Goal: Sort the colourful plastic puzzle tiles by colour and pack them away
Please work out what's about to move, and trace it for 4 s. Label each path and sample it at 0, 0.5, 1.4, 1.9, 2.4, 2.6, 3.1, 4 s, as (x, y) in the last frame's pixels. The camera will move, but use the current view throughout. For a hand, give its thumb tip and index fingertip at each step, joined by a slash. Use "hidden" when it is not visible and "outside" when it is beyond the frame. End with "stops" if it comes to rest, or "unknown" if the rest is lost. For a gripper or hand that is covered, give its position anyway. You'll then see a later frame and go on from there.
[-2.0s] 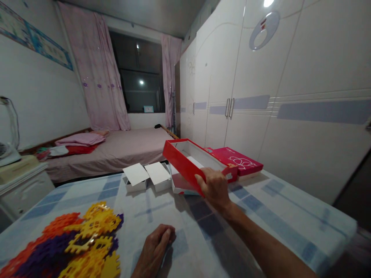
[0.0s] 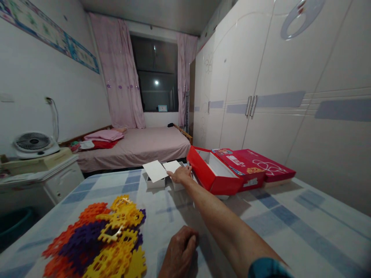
open red box with white interior: (212, 171) (212, 171) (206, 173) (198, 171) stops
red printed snack box: (241, 169) (241, 169) (241, 169) (241, 169) (238, 167) (238, 167) (244, 180) (275, 234)
small white box: (174, 174) (172, 176) (167, 180) stops
left hand: (195, 235)/(199, 244) (195, 236)/(199, 243) (194, 237)/(199, 243) (195, 236)/(198, 243) (196, 236)/(198, 243) (197, 237)/(198, 244) (196, 237)/(199, 243) (238, 264)/(255, 245)

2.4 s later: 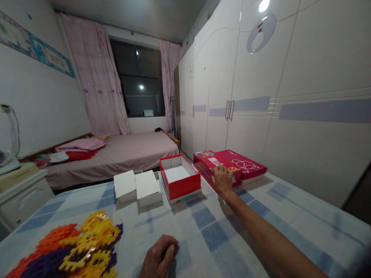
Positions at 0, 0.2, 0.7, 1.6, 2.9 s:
red printed snack box: (216, 168) (216, 169) (220, 180) (246, 229) (232, 236)
left hand: (175, 244)/(178, 251) (176, 245)/(178, 252) (175, 245)/(179, 251) (212, 265)/(226, 243) (216, 265)/(227, 237)
right hand: (215, 175)/(215, 172) (215, 174)/(216, 171) (225, 189)/(226, 186) (274, 235)/(271, 218) outside/(251, 247)

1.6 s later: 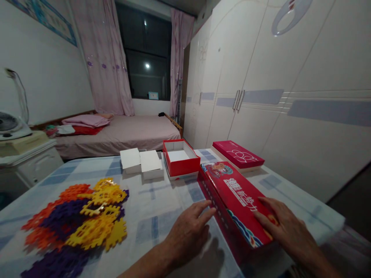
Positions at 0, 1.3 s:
red printed snack box: (235, 205) (224, 204)
right hand: (258, 211)/(259, 199) (247, 255)/(237, 215)

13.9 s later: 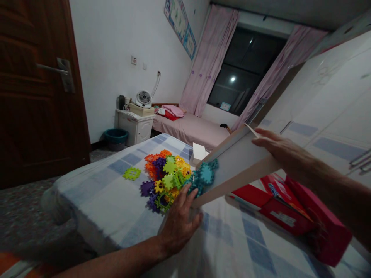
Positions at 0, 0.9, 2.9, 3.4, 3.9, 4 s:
shallow beige box base: (235, 164) (206, 155) hidden hidden hidden hidden
bunch of teal puzzle tiles: (203, 177) (185, 171) (187, 190) (187, 190) (187, 190) (185, 192)
left hand: (201, 215)/(198, 191) (202, 200)/(201, 195) (214, 229)/(223, 232) (207, 217)/(216, 215) (144, 166)/(143, 160) (155, 164)/(153, 158)

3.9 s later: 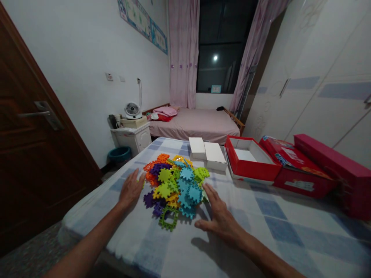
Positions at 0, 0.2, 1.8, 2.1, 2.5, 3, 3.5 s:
pile of colourful puzzle tiles: (174, 187) (172, 186) (184, 197) (183, 196) (185, 197) (192, 196) (187, 200)
bunch of teal puzzle tiles: (188, 192) (186, 191) (205, 206) stops
left hand: (143, 177)/(142, 171) (153, 172)/(151, 166) (167, 158)/(166, 158) (172, 158)/(169, 156) (184, 162)/(181, 153) (212, 198)/(218, 184) (178, 153)/(179, 152)
right hand: (197, 224)/(202, 185) (186, 217)/(192, 182) (196, 165)/(196, 167) (184, 158)/(185, 159) (190, 155)/(187, 160) (224, 178)/(218, 176) (237, 183)/(234, 177)

